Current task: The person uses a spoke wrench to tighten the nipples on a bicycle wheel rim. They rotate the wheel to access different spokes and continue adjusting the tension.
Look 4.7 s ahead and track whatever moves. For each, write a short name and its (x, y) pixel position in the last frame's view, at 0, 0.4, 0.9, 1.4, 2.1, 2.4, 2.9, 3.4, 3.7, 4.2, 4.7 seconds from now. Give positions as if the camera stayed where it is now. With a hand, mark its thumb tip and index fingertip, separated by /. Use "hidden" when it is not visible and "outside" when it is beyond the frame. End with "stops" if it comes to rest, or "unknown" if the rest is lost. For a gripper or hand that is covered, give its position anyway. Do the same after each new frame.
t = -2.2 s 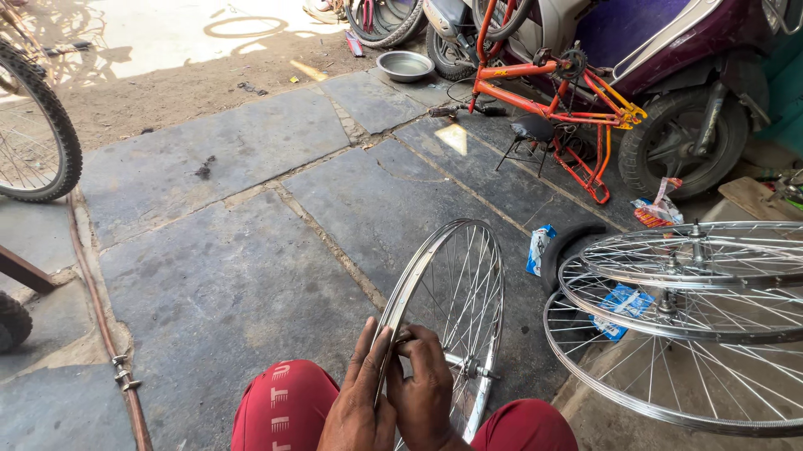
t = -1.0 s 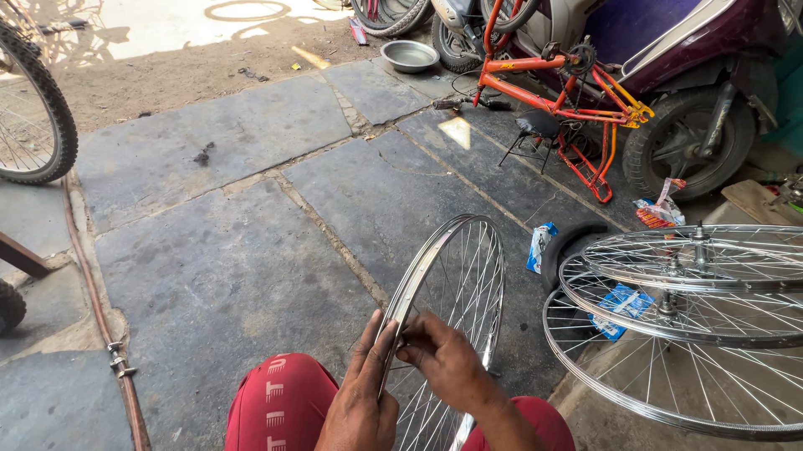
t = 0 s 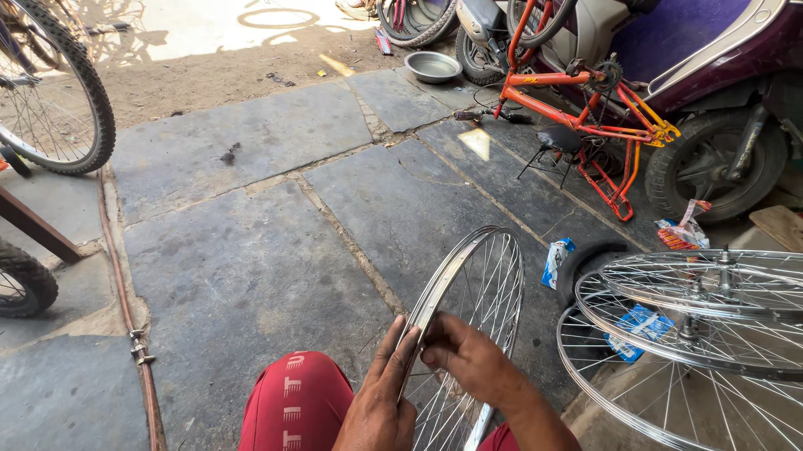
chrome spoked bicycle wheel: (464, 345) (468, 343) (467, 345) (467, 348) (474, 342) (474, 334) (479, 320) (474, 300) (474, 300) (479, 289) (482, 325)
small metal spoke wrench: (425, 341) (418, 344) (427, 349) (447, 360) (426, 346) (428, 338) (433, 348) (440, 335) (444, 334) hidden hidden
left hand: (389, 404)/(414, 327) (387, 399)/(410, 325) (390, 403)/(409, 330) (388, 415)/(397, 368) (393, 394)/(419, 320) (394, 392)/(417, 323) (400, 393)/(421, 326) (424, 351)/(422, 319) (430, 352)/(426, 318) (423, 359)/(423, 331) (419, 386)/(426, 354)
right hand: (421, 355)/(417, 339) (402, 334)/(402, 326) (410, 341)/(423, 328) (429, 341)/(436, 332) (420, 355)/(432, 352) (414, 326)/(429, 310) (425, 329)/(438, 335) (424, 334)/(435, 309) (426, 339)/(430, 309) (416, 326)/(426, 300) (449, 359)/(446, 344)

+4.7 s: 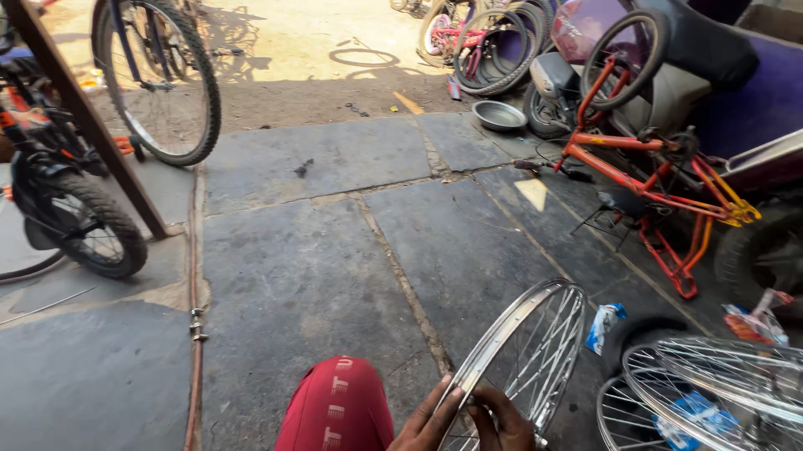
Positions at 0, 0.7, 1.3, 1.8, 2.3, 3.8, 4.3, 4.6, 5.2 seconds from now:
chrome spoked bicycle wheel: (521, 371) (509, 387) (504, 389) (506, 393) (503, 388) (494, 384) stops
left hand: (447, 419)/(459, 387) (422, 420)/(456, 355) (419, 426)/(450, 352) (417, 428)/(454, 353) (417, 428)/(451, 354) (420, 419)/(445, 353) (420, 430)/(451, 356) (414, 430)/(445, 352) (410, 445)/(425, 372)
right hand: (477, 401)/(477, 385) (447, 362)/(461, 369) (442, 378)/(452, 379) (464, 361)/(454, 352) (453, 384)/(449, 372) (439, 367)/(457, 365) (453, 361)/(461, 354) (442, 382)/(443, 367) (447, 377)/(459, 369)

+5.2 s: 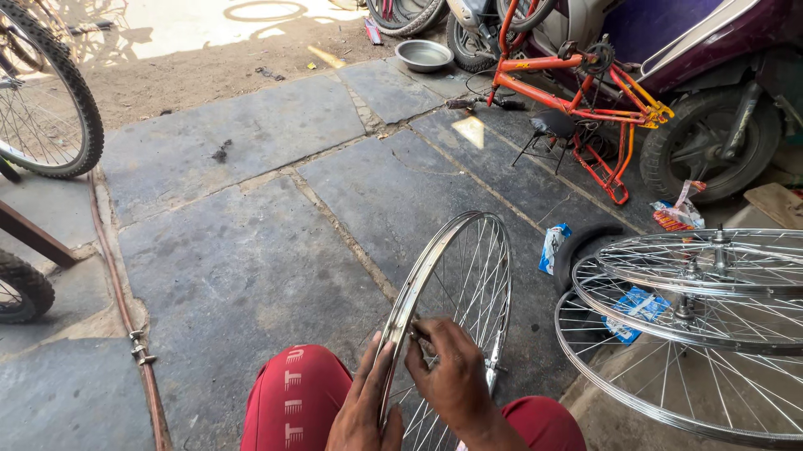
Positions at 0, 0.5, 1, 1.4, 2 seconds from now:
left hand: (388, 409)/(387, 338) (392, 406)/(406, 345) (394, 390)/(411, 312) (387, 387)/(408, 312) (389, 391)/(413, 315)
right hand: (409, 338)/(419, 327) (417, 346)/(405, 340) (404, 331)/(417, 316) (413, 342)/(415, 329) (412, 333)/(415, 320)

